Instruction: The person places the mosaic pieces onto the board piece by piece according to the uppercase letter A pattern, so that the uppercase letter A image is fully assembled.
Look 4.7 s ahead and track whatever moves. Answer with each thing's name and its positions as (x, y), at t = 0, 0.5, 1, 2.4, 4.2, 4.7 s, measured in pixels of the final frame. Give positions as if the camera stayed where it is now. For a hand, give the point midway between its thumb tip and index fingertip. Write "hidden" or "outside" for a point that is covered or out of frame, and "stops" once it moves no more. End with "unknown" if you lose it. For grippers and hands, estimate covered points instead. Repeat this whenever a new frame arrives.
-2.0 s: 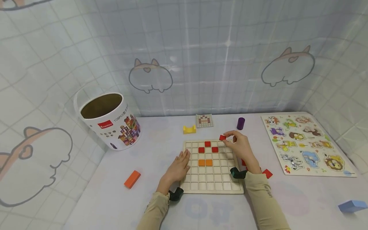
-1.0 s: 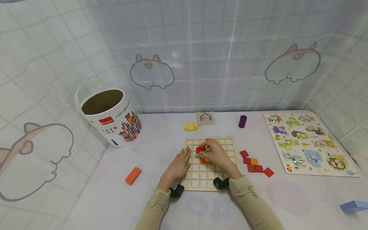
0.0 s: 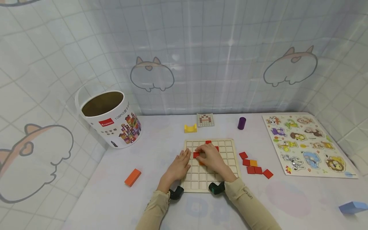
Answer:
red square mosaic tile: (267, 174) (267, 174) (267, 174) (267, 174) (246, 155) (235, 150)
right hand: (191, 155) (190, 155) (200, 146) (250, 161) (245, 157) (234, 153)

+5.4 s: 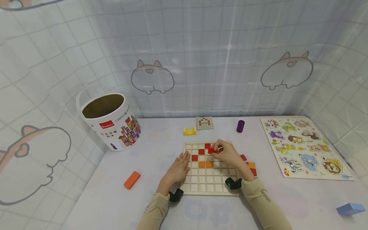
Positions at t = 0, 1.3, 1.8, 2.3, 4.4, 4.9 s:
red square mosaic tile: (211, 151) (194, 164) stops
red square mosaic tile: (243, 157) (243, 157) (243, 157) (243, 157) (240, 152) (236, 150)
right hand: (209, 154) (191, 165) (213, 149) (237, 147) (240, 153) (236, 151)

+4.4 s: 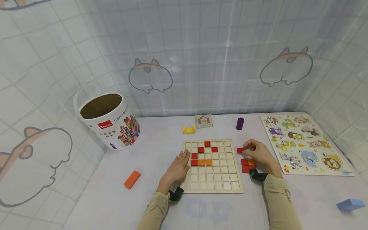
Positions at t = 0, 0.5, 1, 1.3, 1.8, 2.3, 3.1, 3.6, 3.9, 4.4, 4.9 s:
red square mosaic tile: (240, 150) (235, 147) (228, 148) (223, 147) (213, 150) (204, 156) (197, 169) stops
right hand: (240, 151) (236, 149) (228, 149) (222, 148) (211, 150) (202, 157) (194, 170) stops

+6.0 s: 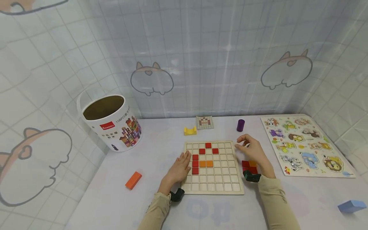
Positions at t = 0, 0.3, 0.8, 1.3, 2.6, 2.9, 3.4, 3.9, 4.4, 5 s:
orange square mosaic tile: (252, 164) (252, 164) (252, 164) (252, 164) (240, 145) (235, 144) (223, 152) (217, 158) (218, 163) (217, 164)
right hand: (233, 144) (239, 147) (245, 153) (248, 162) (238, 146) (233, 146) (219, 154) (214, 160) (214, 164) (213, 165)

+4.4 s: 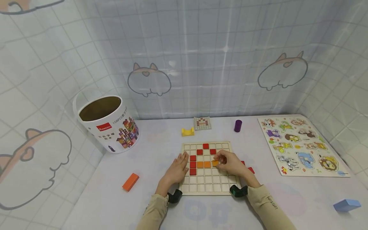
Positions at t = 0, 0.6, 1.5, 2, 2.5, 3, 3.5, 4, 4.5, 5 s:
red square mosaic tile: (251, 170) (251, 170) (251, 170) (251, 170) (249, 168) (248, 162) (246, 155) (234, 149) (220, 152) (220, 156)
right hand: (211, 165) (211, 166) (239, 151) (246, 156) (244, 166) (245, 162) (243, 155) (231, 149) (217, 152) (216, 157)

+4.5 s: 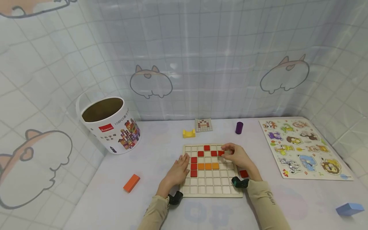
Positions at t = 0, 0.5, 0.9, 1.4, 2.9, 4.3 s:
red square mosaic tile: (242, 164) (242, 164) (242, 164) (242, 164) (242, 164) (237, 156)
right hand: (218, 154) (217, 159) (218, 161) (218, 161) (237, 162) (236, 158)

